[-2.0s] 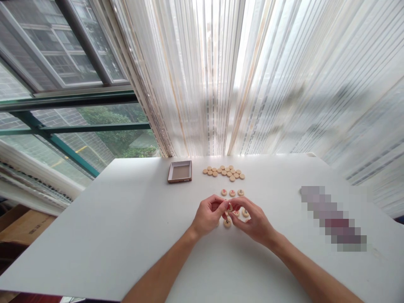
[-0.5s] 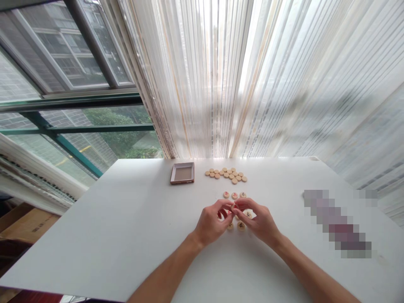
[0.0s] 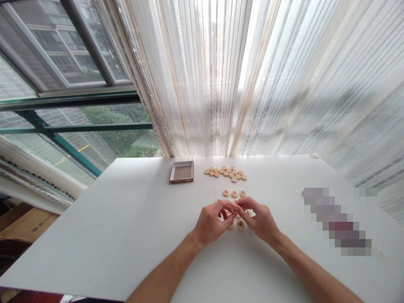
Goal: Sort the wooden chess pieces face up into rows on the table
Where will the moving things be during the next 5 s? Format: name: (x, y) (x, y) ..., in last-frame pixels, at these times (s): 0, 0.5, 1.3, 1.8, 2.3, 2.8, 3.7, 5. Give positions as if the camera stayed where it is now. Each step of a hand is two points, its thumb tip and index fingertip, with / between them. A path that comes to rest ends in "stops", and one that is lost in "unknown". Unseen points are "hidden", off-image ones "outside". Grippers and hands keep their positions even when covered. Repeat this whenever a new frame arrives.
left hand: (235, 214)/(235, 207) (235, 211)/(233, 202) (233, 207)/(232, 200) (234, 208)/(230, 203) (230, 204)/(229, 204) (232, 206)/(232, 201) (235, 209)/(232, 201) (237, 219)/(237, 210)
right hand: (236, 208)/(237, 208) (238, 208)/(235, 204) (237, 209)/(233, 201) (236, 212)/(231, 204) (235, 213)/(231, 204) (236, 211)/(232, 202) (238, 209)/(232, 201) (237, 208)/(238, 211)

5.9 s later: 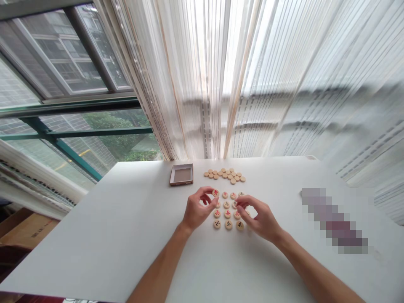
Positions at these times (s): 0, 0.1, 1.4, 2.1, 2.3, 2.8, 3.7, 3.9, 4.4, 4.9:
round wooden chess piece with red character: (215, 194) (209, 188) (219, 194) stops
left hand: (218, 199)/(215, 191) (210, 192)/(208, 187) (211, 196)/(223, 192) (217, 203)/(221, 196) (217, 202)/(220, 196) (217, 198)/(221, 194) (222, 206)/(226, 198) (225, 211)/(227, 203) (228, 214)/(227, 207) (228, 223)/(229, 199)
right hand: (239, 208)/(236, 203) (243, 203)/(239, 199) (248, 191)/(246, 190) (247, 192)/(244, 191) (247, 192)/(244, 191) (244, 193)/(239, 191) (241, 200)/(235, 195) (238, 208)/(235, 203) (238, 212)/(235, 206) (240, 217)/(236, 200)

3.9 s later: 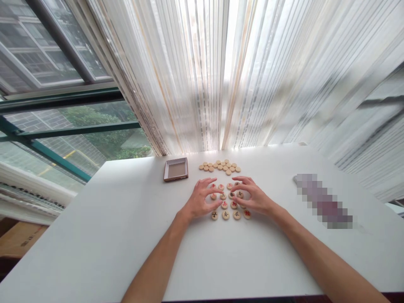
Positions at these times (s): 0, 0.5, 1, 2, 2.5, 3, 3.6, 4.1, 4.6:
left hand: (221, 202)/(223, 195) (224, 205)/(224, 198) (225, 213)/(225, 191) (218, 215)/(220, 190) (209, 189)/(210, 180) (208, 191)/(216, 186) (208, 191)/(215, 184) (206, 178)/(209, 170) (203, 170)/(205, 166)
right hand: (235, 198)/(231, 193) (234, 202)/(231, 196) (236, 206)/(232, 191) (247, 213)/(238, 186) (249, 213)/(239, 186) (243, 197)/(236, 186) (244, 192)/(238, 183) (246, 178)/(242, 177) (247, 177)/(243, 176)

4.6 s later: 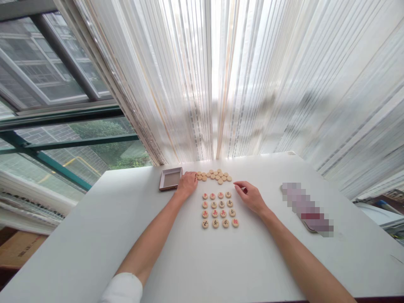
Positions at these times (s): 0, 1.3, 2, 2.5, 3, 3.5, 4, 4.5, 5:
left hand: (197, 179)/(199, 175) (218, 214)/(217, 209) (213, 210)/(212, 206) (210, 207)/(212, 207) (214, 213)/(213, 204) (207, 211)/(209, 203) (208, 212)/(212, 208) (207, 210)/(210, 207) (211, 212)/(211, 206)
right hand: (237, 186)/(234, 185) (218, 216)/(208, 206) (218, 215)/(211, 206) (218, 214)/(211, 204) (218, 214)/(212, 203) (221, 206)/(216, 201) (218, 209)/(217, 209) (219, 207)/(215, 200) (219, 209)/(212, 199)

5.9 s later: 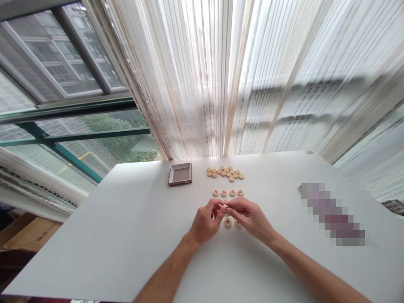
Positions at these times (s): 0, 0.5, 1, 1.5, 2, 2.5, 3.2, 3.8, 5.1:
round wooden chess piece with black character: (225, 207) (226, 207) (227, 207) (228, 210) (228, 209) (227, 211) (206, 194) (206, 195) (208, 201)
left hand: (224, 209)/(224, 205) (225, 213)/(226, 204) (229, 215)/(227, 205) (231, 217)/(230, 209) (229, 216)/(228, 207) (229, 216)/(227, 209) (205, 189)/(206, 190) (211, 193)/(209, 190) (205, 191)/(206, 190)
right hand: (229, 211)/(225, 207) (230, 207)/(227, 205) (231, 206)/(229, 207) (230, 207)/(236, 213) (232, 210)/(235, 212) (231, 209)/(233, 212) (248, 190)/(246, 189) (249, 184)/(248, 185) (248, 184)/(247, 185)

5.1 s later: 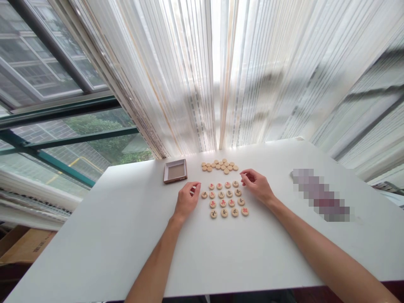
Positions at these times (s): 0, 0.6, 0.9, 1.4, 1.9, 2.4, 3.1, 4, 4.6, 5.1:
round wooden chess piece with black character: (205, 168) (205, 171) (205, 172) (205, 175) (222, 198) (223, 196) (223, 199) (222, 194) stops
left hand: (200, 185)/(201, 185) (207, 171)/(206, 165) (205, 174)/(207, 171) (207, 178)/(206, 173) (220, 196)/(223, 193) (221, 198)/(223, 194) (222, 196)/(222, 196) (224, 200)/(221, 193) (225, 203)/(223, 194) (225, 203)/(224, 195)
right hand: (242, 175)/(241, 176) (244, 173)/(242, 173) (244, 173)/(242, 173) (241, 178)/(238, 176) (227, 199)/(222, 196) (227, 203)/(222, 195) (226, 204)/(223, 198) (227, 199)/(222, 191) (226, 199)/(221, 192) (228, 195)/(222, 192)

